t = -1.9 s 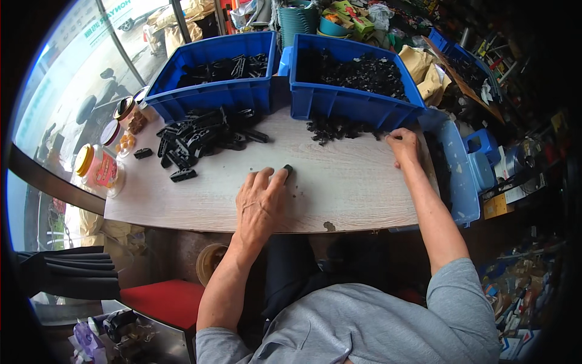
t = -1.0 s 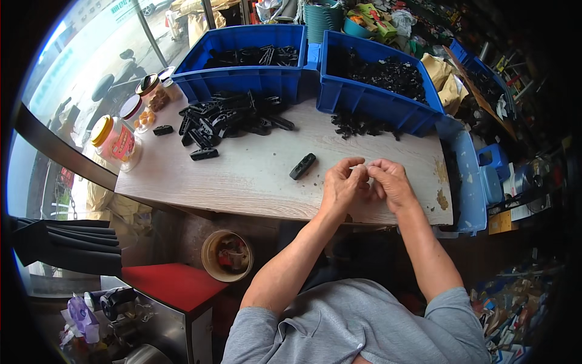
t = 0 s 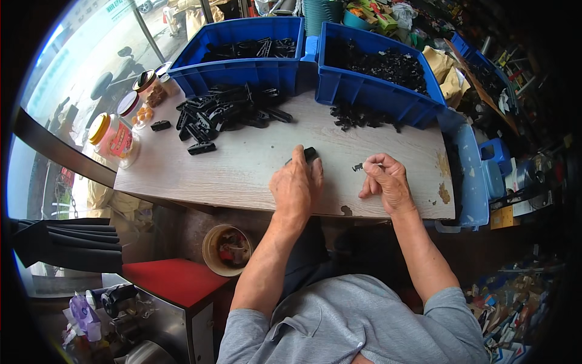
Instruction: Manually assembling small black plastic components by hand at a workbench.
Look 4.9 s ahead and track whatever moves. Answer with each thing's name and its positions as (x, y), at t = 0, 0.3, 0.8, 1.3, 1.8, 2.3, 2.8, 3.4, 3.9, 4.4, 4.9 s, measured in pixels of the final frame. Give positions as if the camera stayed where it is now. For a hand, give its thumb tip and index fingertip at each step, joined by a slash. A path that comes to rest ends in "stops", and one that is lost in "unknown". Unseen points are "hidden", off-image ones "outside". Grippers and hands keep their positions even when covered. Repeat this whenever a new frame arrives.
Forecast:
long black plastic housing: (306, 157) (304, 157) (334, 172) (342, 177) (347, 173) (352, 175) (357, 166) hidden hidden hidden hidden
long black plastic housing: hidden hidden hidden hidden hidden hidden hidden (294, 151) (307, 152) stops
small black plastic clip: hidden hidden hidden hidden hidden hidden hidden (397, 128) (395, 127) (400, 135) (376, 156)
left hand: (317, 161)/(303, 149) (316, 172)/(310, 159) (332, 176)/(326, 166) (354, 178)/(350, 173) (346, 167)/(346, 171) (311, 154)/(303, 144) (228, 117)/(224, 108) (286, 159)/(289, 150) (302, 160)/(303, 149) (310, 163)/(310, 157) (370, 159)/(372, 145)
right hand: (366, 165)/(366, 165) (366, 164)/(366, 164) (365, 162)/(364, 163) (358, 172)/(358, 166) (358, 163)/(360, 172) (364, 166)/(369, 181) (371, 161)/(376, 176) (431, 142)/(428, 148) (395, 131)/(399, 132) (403, 137)/(404, 144) (384, 152)/(383, 163)

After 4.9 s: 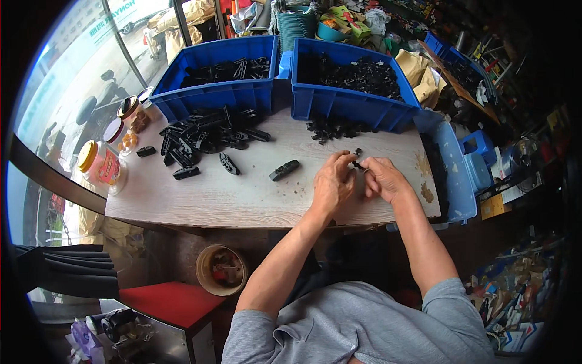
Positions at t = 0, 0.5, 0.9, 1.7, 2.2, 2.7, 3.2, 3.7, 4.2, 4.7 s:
long black plastic housing: (285, 170) (285, 170) (285, 170) (299, 166) (305, 160) (313, 174) (341, 180) (345, 178) (345, 181) (404, 147)
small black plastic clip: (356, 165) (354, 167) (350, 176) (351, 175) (351, 175) (353, 171) (348, 173) hidden hidden hidden
left hand: (351, 169)/(351, 155) (346, 165)/(348, 169) (345, 177)/(342, 178) (292, 176)/(292, 162) (316, 174)/(312, 159) (312, 185)/(309, 173) (345, 184)/(343, 178) (340, 171)/(339, 177) (339, 177)/(340, 180) (234, 160)/(222, 155)
right hand: (364, 160)/(364, 172) (364, 162)/(358, 168) (356, 173)/(356, 172) (358, 170)/(358, 173) (358, 170)/(357, 172) (361, 167)/(359, 169) (354, 172)/(354, 171) (353, 168)/(352, 172) (349, 173)/(356, 187) (412, 148)/(403, 158)

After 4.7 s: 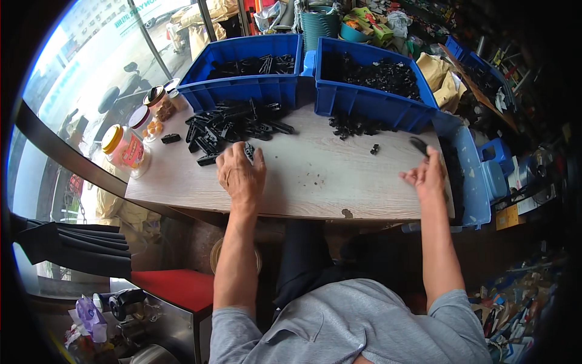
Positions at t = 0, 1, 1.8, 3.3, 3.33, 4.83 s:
long black plastic housing: (248, 152) (308, 164) (308, 170) (343, 181) (343, 181) (404, 157)
small black plastic clip: (375, 149) (371, 147) (359, 167) (350, 173) (350, 174) hidden
left hand: (256, 150)/(245, 145) (301, 166)/(297, 157) (360, 172)/(355, 162) (349, 185)/(347, 177) (349, 185)/(348, 177) (211, 165)/(201, 155)
right hand: (428, 148)/(421, 157) (377, 152)/(377, 151) (368, 169)/(368, 171) (358, 175)/(359, 172) (358, 175)/(359, 172) (413, 154)/(411, 169)

